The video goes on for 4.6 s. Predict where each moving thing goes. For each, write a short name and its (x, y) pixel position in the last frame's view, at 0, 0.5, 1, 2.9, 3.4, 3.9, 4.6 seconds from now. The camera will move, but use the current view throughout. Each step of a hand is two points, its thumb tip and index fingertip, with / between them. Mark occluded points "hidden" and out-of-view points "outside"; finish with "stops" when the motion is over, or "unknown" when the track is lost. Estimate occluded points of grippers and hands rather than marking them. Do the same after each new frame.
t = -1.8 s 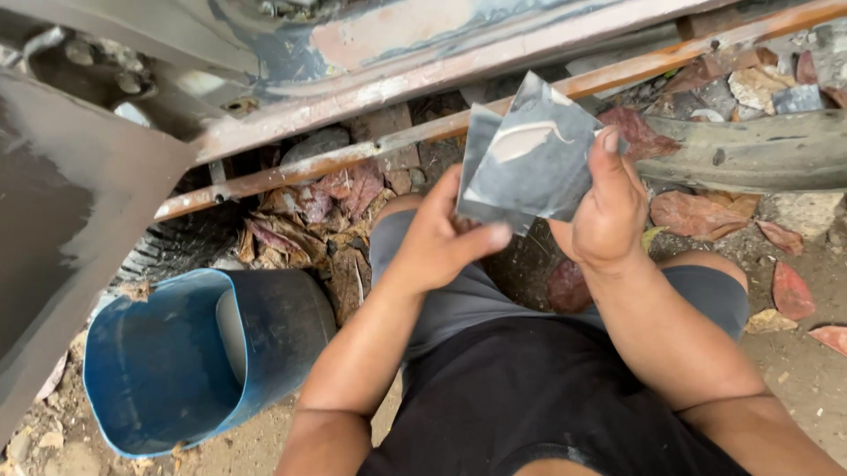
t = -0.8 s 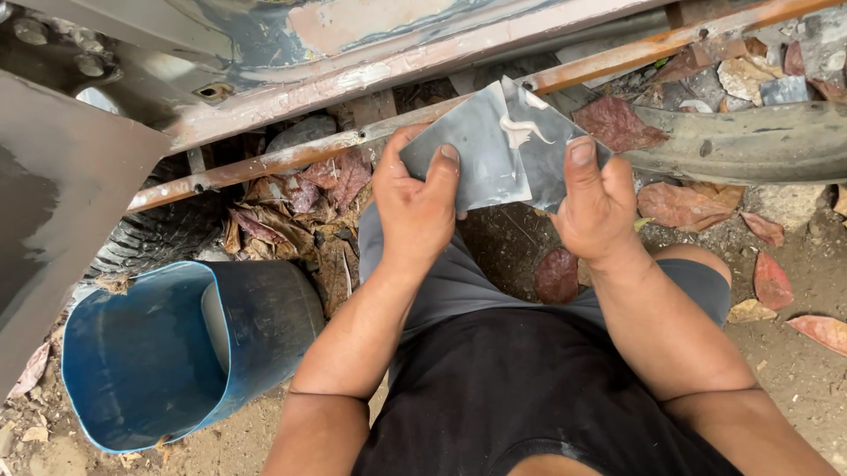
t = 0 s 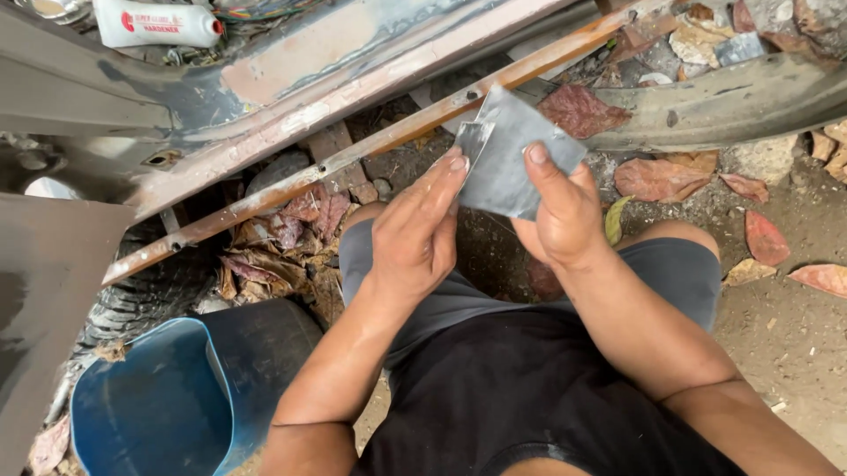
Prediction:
square metal putty spreader: (468, 148) (447, 138) (503, 140) hidden hidden outside outside
square metal plate with a dab of filler: (519, 155) (555, 141) (575, 124) (772, 246) (767, 235) (771, 223) (752, 209)
left hand: (455, 199)/(467, 171) (426, 148)/(424, 134) (483, 174)/(484, 156) unknown
right hand: (533, 158)/(518, 133) (587, 143)/(575, 121) (613, 116)/(601, 98) (800, 263)/(808, 251) (791, 253)/(798, 241) (797, 239)/(801, 227) (778, 222)/(777, 201)

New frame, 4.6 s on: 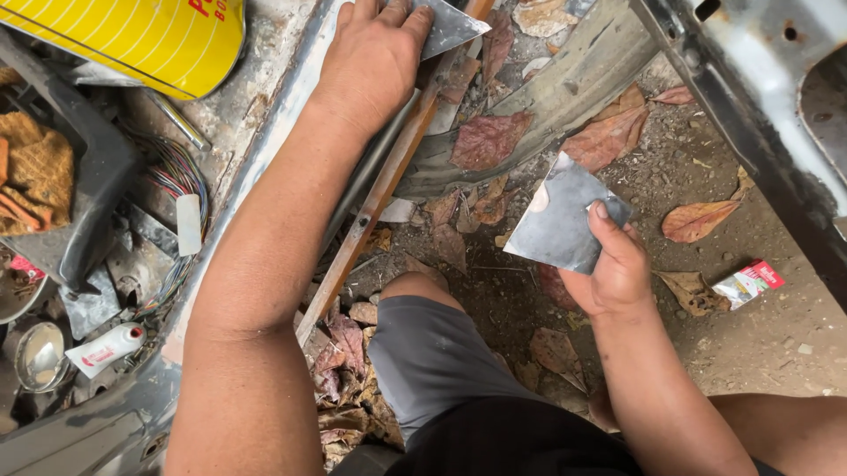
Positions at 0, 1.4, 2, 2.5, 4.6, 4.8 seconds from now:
square metal putty spreader: (443, 24) (339, 204) (294, 295) (252, 377) (473, 1) (457, 18)
square metal plate with a dab of filler: (566, 216) (497, 252) (456, 266) (444, 268) (585, 225) (578, 226)
left hand: (414, 46)/(421, 9) (322, 229)/(319, 187) (274, 330)/(275, 283) (234, 407)/(233, 360) (438, 0)/outside (424, 24)/outside
right hand: (593, 213)/(581, 195) (520, 249)/(503, 225) (478, 261)/(461, 240) (459, 264)/(439, 227) (611, 220)/(605, 209) (603, 223)/(584, 198)

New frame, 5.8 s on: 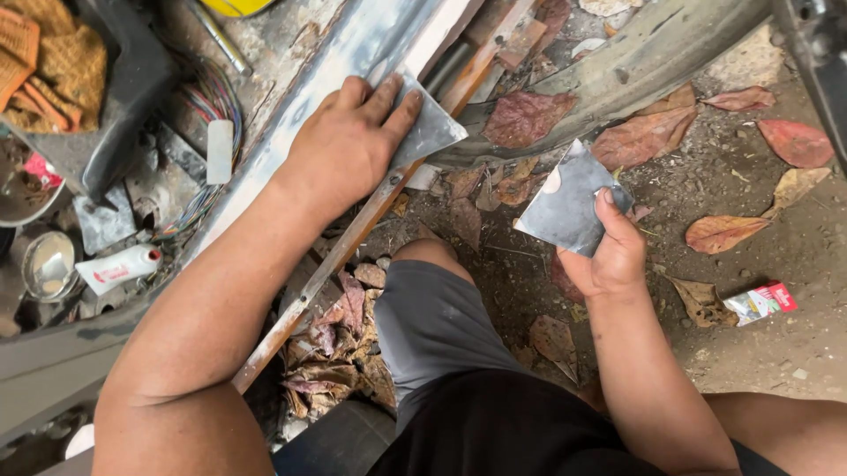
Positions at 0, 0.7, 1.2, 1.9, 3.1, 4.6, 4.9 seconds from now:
square metal putty spreader: (422, 122) (292, 271) (240, 351) (248, 365) (287, 241) (361, 142) (369, 134)
square metal plate with a dab of filler: (573, 201) (447, 228) (337, 283) (298, 298) (448, 234) (506, 203) (512, 204)
left hand: (390, 139)/(412, 90) (275, 280)/(289, 245) (232, 376)/(232, 326) (271, 376)/(242, 349) (292, 254)/(288, 248) (364, 157)/(362, 154) (370, 149)/(371, 146)
right hand: (600, 200)/(583, 172) (465, 210)/(463, 213) (346, 263)/(335, 264) (301, 280)/(289, 279) (463, 226)/(443, 204) (528, 196)/(513, 175) (533, 201)/(520, 178)

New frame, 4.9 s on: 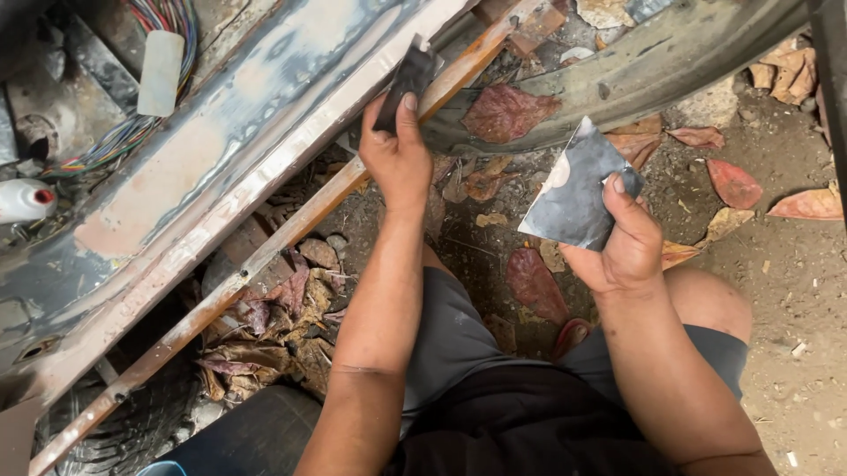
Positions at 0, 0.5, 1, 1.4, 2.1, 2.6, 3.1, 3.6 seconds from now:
square metal putty spreader: (408, 83) (405, 85) (414, 69) (419, 58) (473, 119) (447, 110) (448, 139) (510, 111)
square metal plate with a dab of filler: (580, 188) (577, 186) (548, 163) (557, 157) (542, 89) (602, 65) (604, 60) (611, 86)
left hand: (409, 102)/(405, 97) (410, 102)/(404, 98) (421, 88)/(414, 85) (425, 74)/(421, 71) (443, 141)/(480, 102) (435, 134)/(430, 118) (444, 151)/(431, 145) (495, 119)/(490, 110)
right hand: (607, 188)/(593, 161) (611, 183)/(598, 160) (580, 158)/(567, 139) (587, 148)/(577, 136) (575, 72)/(564, 67) (629, 66)/(621, 48) (628, 63)/(628, 44) (629, 94)/(628, 96)

